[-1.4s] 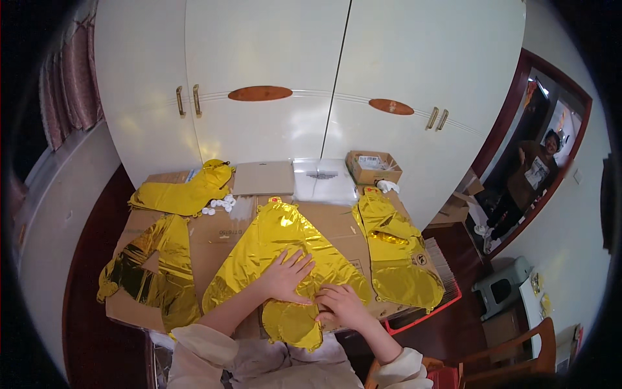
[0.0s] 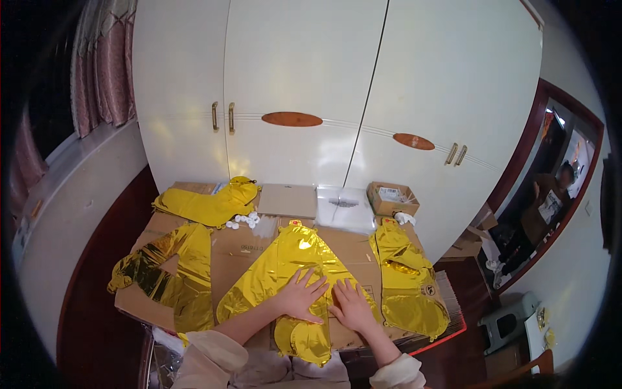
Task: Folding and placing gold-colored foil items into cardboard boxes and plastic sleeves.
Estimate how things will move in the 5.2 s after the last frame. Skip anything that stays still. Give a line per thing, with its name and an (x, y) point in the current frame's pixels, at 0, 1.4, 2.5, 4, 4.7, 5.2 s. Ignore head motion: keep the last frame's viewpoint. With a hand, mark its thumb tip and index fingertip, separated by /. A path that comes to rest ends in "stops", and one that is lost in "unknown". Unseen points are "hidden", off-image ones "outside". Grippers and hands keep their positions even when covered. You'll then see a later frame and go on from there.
left hand: (321, 322)/(325, 284) (319, 324)/(322, 286) (299, 301)/(302, 277) (320, 306)/(330, 292) (321, 300)/(325, 280) (323, 294)/(324, 272)
right hand: (331, 307)/(337, 286) (336, 317)/(343, 300) (337, 312)/(330, 301) (327, 322)/(324, 309) stops

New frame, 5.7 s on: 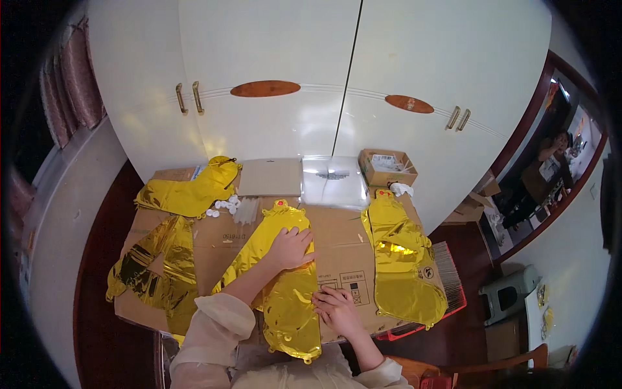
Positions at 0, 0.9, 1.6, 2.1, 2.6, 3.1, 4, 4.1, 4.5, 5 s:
left hand: (314, 255)/(311, 234) (311, 263)/(309, 223) (311, 265)/(309, 223) (311, 266)/(309, 223) (313, 261)/(309, 222) (307, 246)/(308, 229) (310, 254)/(309, 236) (311, 254)/(309, 234) (311, 265)/(310, 224) (314, 240)/(310, 220)
right hand: (318, 311)/(314, 301) (325, 292)/(320, 286) (317, 289)/(319, 266) (317, 305)/(315, 277) (319, 305)/(316, 293) stops

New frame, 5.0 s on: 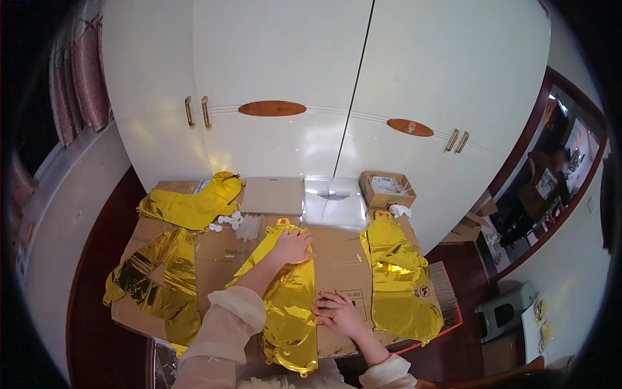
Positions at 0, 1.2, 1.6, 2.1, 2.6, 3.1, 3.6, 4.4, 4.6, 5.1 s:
gold foil letter balloon: (287, 294) (275, 293) (274, 293) (277, 291) (284, 296) (285, 297) (286, 297) (297, 296) stops
left hand: (314, 258)/(310, 239) outside outside outside (241, 314)/(219, 300) (244, 330)/(222, 318) (238, 330)/(230, 326) (305, 321)/(301, 314) (278, 291)/(274, 282) (274, 279)/(274, 257)
right hand: (316, 320)/(314, 311) (319, 316)/(317, 304) (298, 302)/(294, 290) (281, 294)/(275, 284) (287, 295)/(281, 286) (290, 297)/(283, 286) (290, 297)/(283, 287) (302, 301)/(307, 292) (310, 304)/(308, 295) (311, 306)/(308, 301)

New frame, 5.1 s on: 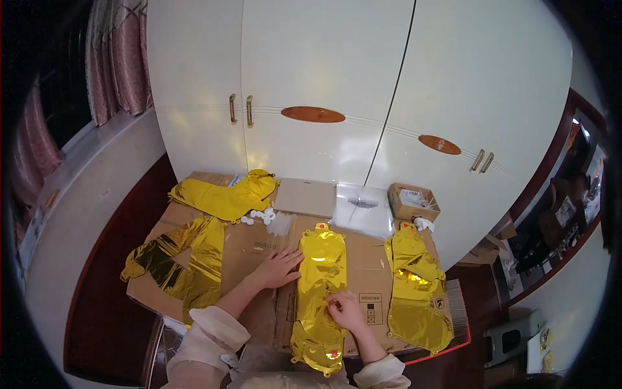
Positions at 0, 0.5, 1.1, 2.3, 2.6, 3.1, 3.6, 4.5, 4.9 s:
left hand: (299, 275)/(301, 255) (302, 280)/(303, 255) (303, 284)/(305, 257) (302, 291)/(304, 255) (301, 285)/(304, 248) (303, 272)/(304, 240) (305, 296)/(311, 277) (317, 326)/(329, 303) (315, 326)/(328, 303)
right hand: (331, 305)/(328, 300) (331, 306)/(329, 302) (331, 309)/(329, 300) (301, 330)/(291, 319) (301, 331)/(290, 318) (302, 331)/(290, 319) (332, 307)/(327, 293) (341, 304)/(336, 294) (341, 304)/(336, 294)

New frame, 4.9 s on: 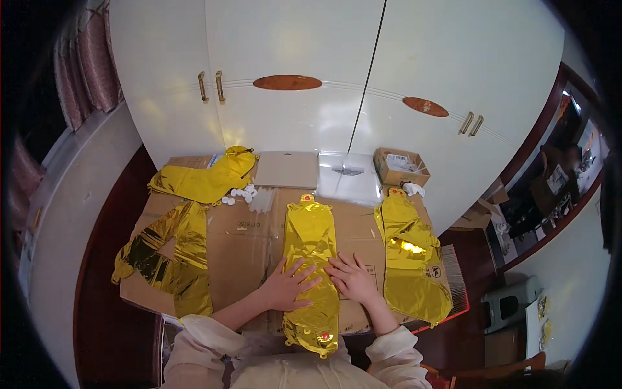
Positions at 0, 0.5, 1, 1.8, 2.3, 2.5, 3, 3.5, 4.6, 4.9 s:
right hand: (333, 279)/(327, 268) (333, 279)/(328, 267) (317, 299)/(312, 278) (316, 301)/(307, 283) (310, 299)/(306, 283) (310, 300)/(306, 283) (309, 300)/(307, 284) (310, 300)/(306, 284) (292, 305)/(282, 289) (290, 307)/(278, 295)

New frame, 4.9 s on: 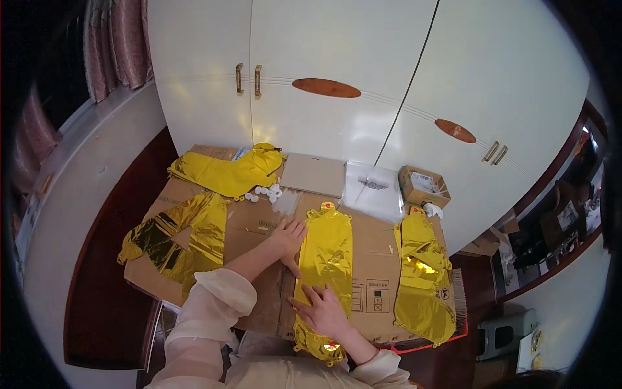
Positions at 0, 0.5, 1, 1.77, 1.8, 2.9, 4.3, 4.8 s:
left hand: (297, 279)/(304, 227) (304, 270)/(305, 249) (304, 274)/(302, 248) (313, 281)/(315, 253) (313, 282)/(315, 255) (313, 296)/(321, 269) (306, 303)/(312, 272) unknown
right hand: (302, 311)/(292, 298) (300, 312)/(292, 300) (300, 314)/(291, 300) (306, 322)/(298, 307) (311, 323)/(304, 307) (349, 347)/(344, 350) (356, 345)/(356, 347) (351, 290)/(354, 275)

